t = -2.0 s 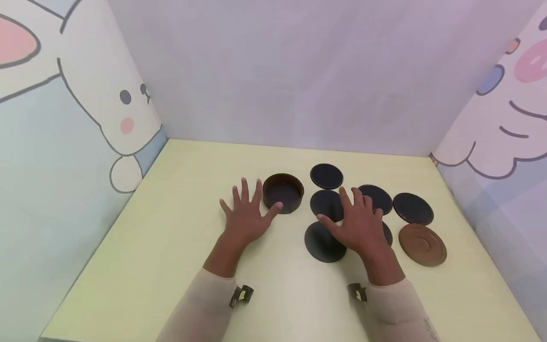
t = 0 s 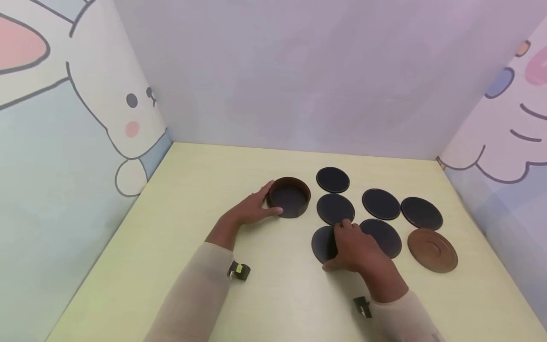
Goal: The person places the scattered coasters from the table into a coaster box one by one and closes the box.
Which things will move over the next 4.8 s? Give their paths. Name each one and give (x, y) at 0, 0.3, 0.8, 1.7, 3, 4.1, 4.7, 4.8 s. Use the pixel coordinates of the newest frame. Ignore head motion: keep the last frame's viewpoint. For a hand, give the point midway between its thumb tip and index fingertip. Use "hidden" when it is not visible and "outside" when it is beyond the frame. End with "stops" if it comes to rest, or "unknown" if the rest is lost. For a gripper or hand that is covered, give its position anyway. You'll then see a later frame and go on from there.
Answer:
black round coaster: (332, 246) (333, 248) (332, 248) (330, 237) (318, 208) (295, 192) (288, 194) (288, 194)
right hand: (331, 250) (328, 251) (329, 251) (331, 237) (314, 209) (290, 191) (281, 195) (282, 194)

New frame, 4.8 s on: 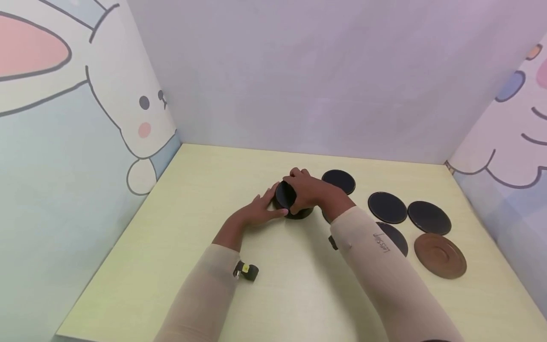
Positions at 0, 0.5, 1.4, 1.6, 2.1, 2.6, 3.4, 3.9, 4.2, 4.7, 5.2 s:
right hand: (287, 196) (287, 197) (286, 197) (287, 198) (290, 196) (295, 187) (322, 187) (335, 193) (334, 202) (332, 208) (331, 210)

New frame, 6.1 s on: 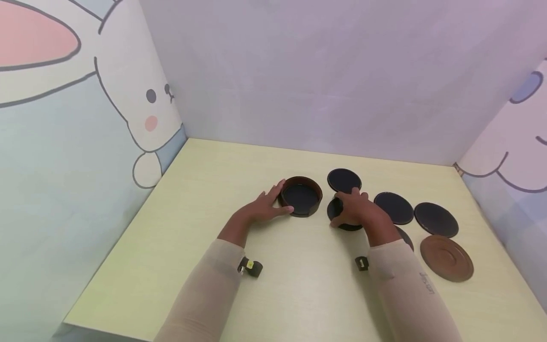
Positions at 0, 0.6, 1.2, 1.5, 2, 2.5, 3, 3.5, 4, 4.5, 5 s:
black round coaster: (346, 213) (345, 209) (345, 197) (344, 191) (328, 188) (313, 190) (302, 192) (299, 193) stops
right hand: (336, 211) (337, 204) (338, 191) (336, 185) (321, 184) (305, 185) (296, 187) stops

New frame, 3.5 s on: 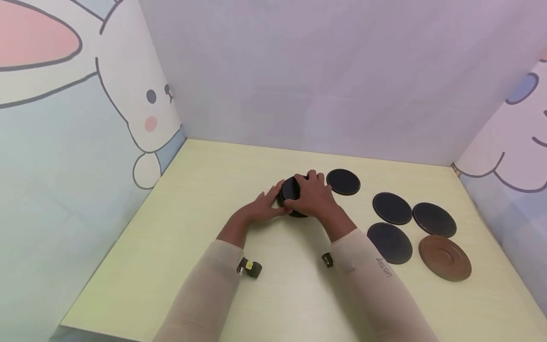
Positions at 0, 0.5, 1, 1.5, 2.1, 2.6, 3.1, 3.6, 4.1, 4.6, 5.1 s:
right hand: (292, 189) (291, 190) (290, 190) (293, 188) (306, 171) (327, 163) (332, 173) (338, 179) (340, 180) (340, 181) (341, 175)

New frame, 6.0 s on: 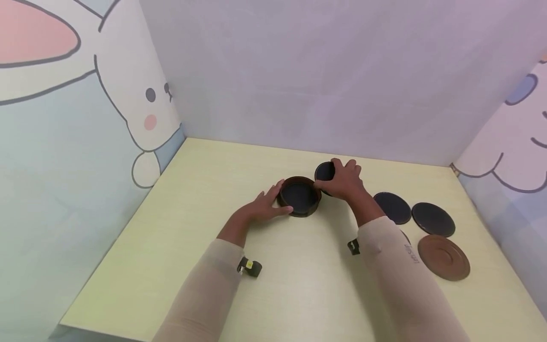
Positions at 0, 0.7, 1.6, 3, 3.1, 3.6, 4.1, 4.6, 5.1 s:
black round coaster: (331, 179) (308, 185) (298, 190) (297, 193) (297, 193) (300, 196) stops
right hand: (327, 171) (302, 179) (295, 188) (295, 192) (294, 190) (305, 180) (325, 173) (354, 175) (372, 186)

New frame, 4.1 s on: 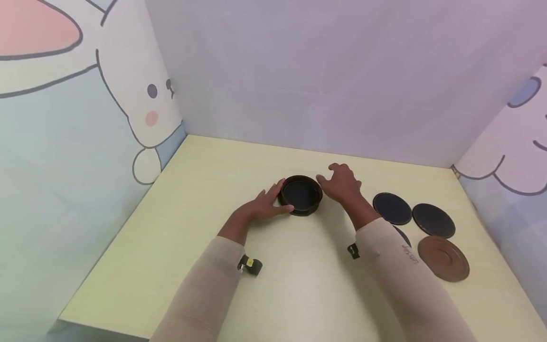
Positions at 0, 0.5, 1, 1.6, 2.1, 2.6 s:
right hand: (327, 172) (355, 174) (373, 186) (381, 202) (384, 203) (386, 206)

